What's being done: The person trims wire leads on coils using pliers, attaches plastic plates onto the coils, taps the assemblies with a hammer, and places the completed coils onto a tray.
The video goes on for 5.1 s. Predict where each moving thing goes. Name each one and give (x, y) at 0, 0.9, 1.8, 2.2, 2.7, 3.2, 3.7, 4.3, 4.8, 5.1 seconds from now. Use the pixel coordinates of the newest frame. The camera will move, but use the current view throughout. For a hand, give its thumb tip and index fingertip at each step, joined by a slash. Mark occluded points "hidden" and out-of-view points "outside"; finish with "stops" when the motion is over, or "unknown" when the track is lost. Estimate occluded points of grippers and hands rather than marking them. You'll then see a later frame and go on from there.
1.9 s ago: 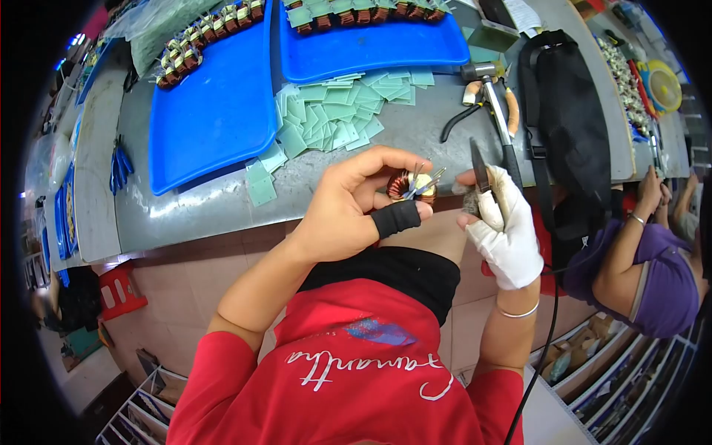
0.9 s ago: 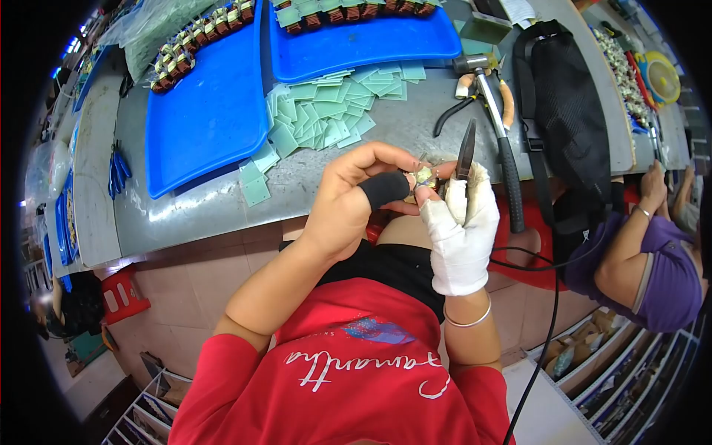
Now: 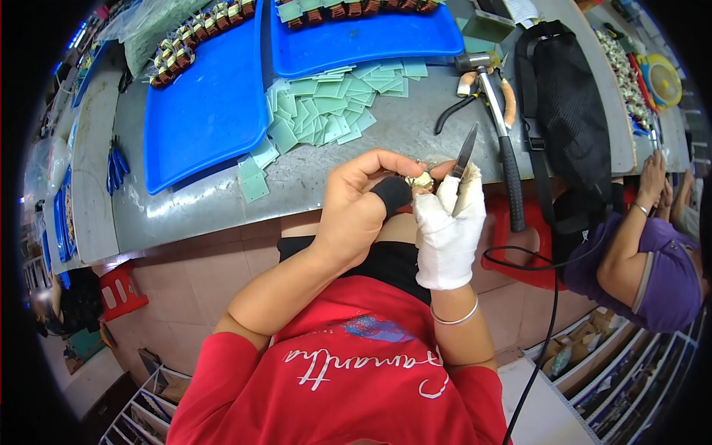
copper wire coil: (418, 184) (420, 198) (420, 197) (422, 203) (421, 209) (395, 164) (402, 163) (410, 171) (401, 163) (387, 152)
white-handled pliers: (456, 176) (462, 175) (476, 187) (472, 188) (469, 210) (456, 139) (454, 160) (450, 148) (441, 142) (443, 183)
left hand: (405, 184)/(418, 171) (422, 171)/(418, 167) (405, 155)/(420, 167) (424, 167)/(423, 179) (408, 161)/(406, 178) (406, 171)/(408, 140) (394, 156)/(411, 140) (400, 165)/(413, 156) (396, 160)/(408, 144) (400, 160)/(403, 134)
right hand: (413, 188)/(439, 170) (428, 168)/(437, 170) (440, 176)/(444, 176) (431, 178)/(440, 167) (433, 192)/(447, 197) (444, 154)/(471, 114) (419, 193)/(438, 158) (412, 171)/(430, 152) (406, 163)/(423, 142) (433, 209)/(443, 165)

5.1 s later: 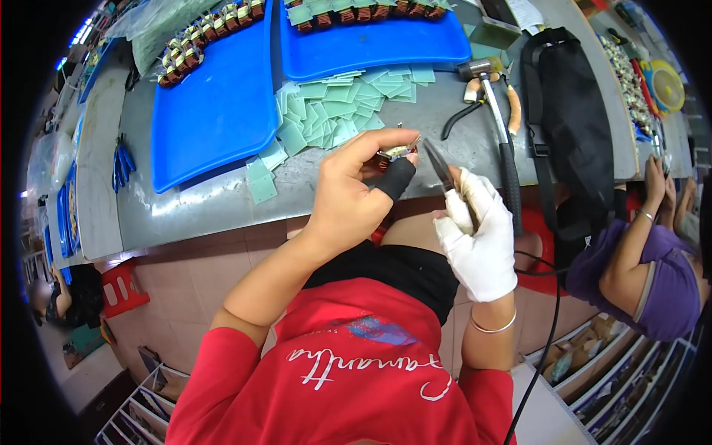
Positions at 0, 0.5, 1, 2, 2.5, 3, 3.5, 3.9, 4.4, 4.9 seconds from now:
copper wire coil: (396, 157) (395, 149) (396, 156) (395, 175) (397, 175) (396, 177) (412, 167) (420, 166) stops
white-handled pliers: (449, 188) (438, 196) (437, 198) (439, 202) (447, 203) (443, 203) (454, 198) (448, 204) (442, 204) (436, 210)
left hand: (408, 165)/(412, 140) (401, 168)/(423, 138) (398, 173)/(421, 143) (402, 175)/(426, 152) (409, 179)/(431, 154) (403, 182)/(428, 160) (417, 178)/(429, 154) (418, 178)/(439, 148) (402, 178)/(437, 151) (407, 181)/(436, 150)
right hand: (440, 214)/(450, 171) (429, 229)/(443, 180) (438, 223)/(444, 171) (444, 230)/(447, 177) (437, 237)/(448, 183) (442, 225)/(447, 180) (449, 225)/(457, 177) (448, 233)/(456, 186) (444, 225)/(452, 184) (426, 240)/(437, 196)

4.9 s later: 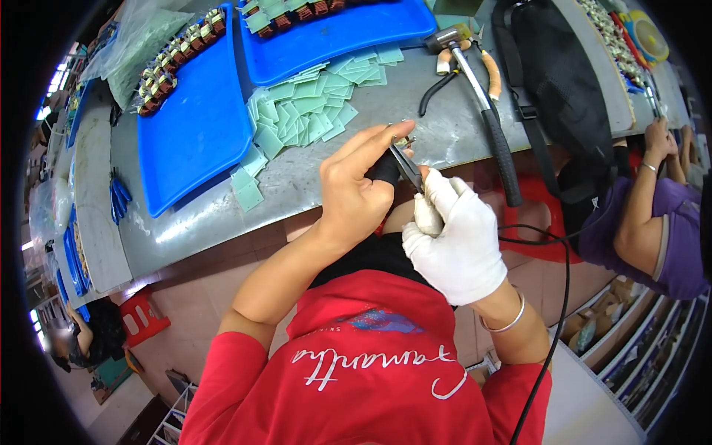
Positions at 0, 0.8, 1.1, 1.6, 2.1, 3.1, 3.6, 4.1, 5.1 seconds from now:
copper wire coil: (400, 147) (403, 164) (409, 179) (416, 162) (396, 160) (402, 166) (407, 167) (410, 153) (428, 147)
white-handled pliers: (419, 189) (459, 192) (466, 198) (477, 171) (460, 186) (457, 182) (448, 156) (455, 139) (465, 128)
left hand: (386, 164)/(409, 126) (417, 182)/(417, 135) (420, 198)/(426, 159) (404, 168)/(414, 133) (420, 194)/(408, 135) (422, 187)/(410, 145) (412, 179)/(405, 140) (396, 167)/(387, 120) (312, 114)/(312, 87)
right hand: (414, 222)/(419, 174) (462, 218)/(448, 174) (473, 213)/(448, 184) (468, 197)/(464, 153) (450, 214)/(452, 163) (456, 207)/(453, 161) (415, 173)/(420, 150) (427, 159)/(428, 135) (431, 153)/(437, 125)

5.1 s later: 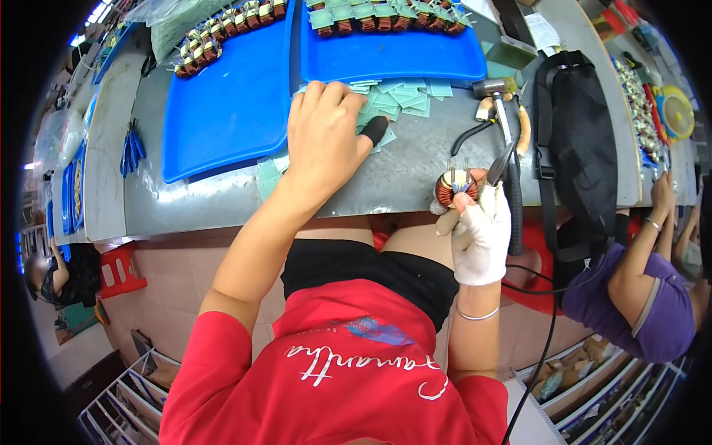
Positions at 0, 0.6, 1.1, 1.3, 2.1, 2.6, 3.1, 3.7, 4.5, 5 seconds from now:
copper wire coil: (456, 189) (453, 192) (434, 200) (435, 203) (433, 206) (431, 205) (424, 210) (426, 203) (417, 206) (430, 194)
white-handled pliers: (493, 180) (491, 187) (473, 196) (473, 198) (462, 197) (459, 193) (445, 196) (455, 188) (437, 212) (458, 186)
green plastic plate: hidden hidden (407, 160) (408, 163) (412, 185) (410, 185) (403, 188) (403, 185) (399, 189) (402, 184)
left hand: (356, 128)/(363, 104) (337, 118)/(352, 102) (394, 155)/(409, 139) (393, 163)/(409, 143) (398, 196)/(413, 164) (397, 196)/(411, 167) (394, 197)/(407, 172) (389, 194)/(404, 170) (385, 196)/(402, 171) (396, 209)/(411, 160)
right hand: (458, 196)/(468, 171) (453, 198)/(463, 175) (429, 205)/(446, 186) (429, 210)/(446, 190) (423, 215)/(443, 197) (423, 209)/(436, 194) (421, 214)/(431, 193) (419, 206)/(432, 190) (411, 215)/(428, 192) (422, 200)/(435, 181)

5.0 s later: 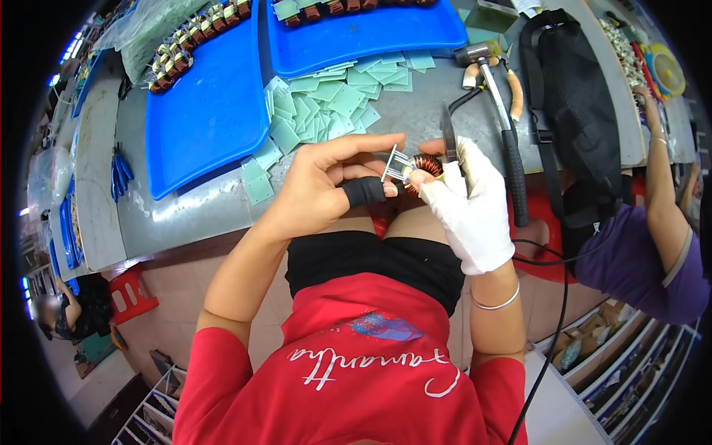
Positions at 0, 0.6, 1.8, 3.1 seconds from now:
copper wire coil: (423, 170) (426, 180) (429, 162) (441, 168)
white-handled pliers: (452, 158) (453, 163) (458, 179) (463, 158)
green plastic plate: (390, 164) (391, 175) (407, 167) (417, 174)
left hand: (388, 191)/(398, 137) (387, 200)/(399, 150) (401, 184)/(416, 142) (407, 183)/(425, 151)
right hand: (414, 178)/(426, 156) (414, 189)/(428, 167) (416, 184)/(424, 174) (427, 174)/(433, 162)

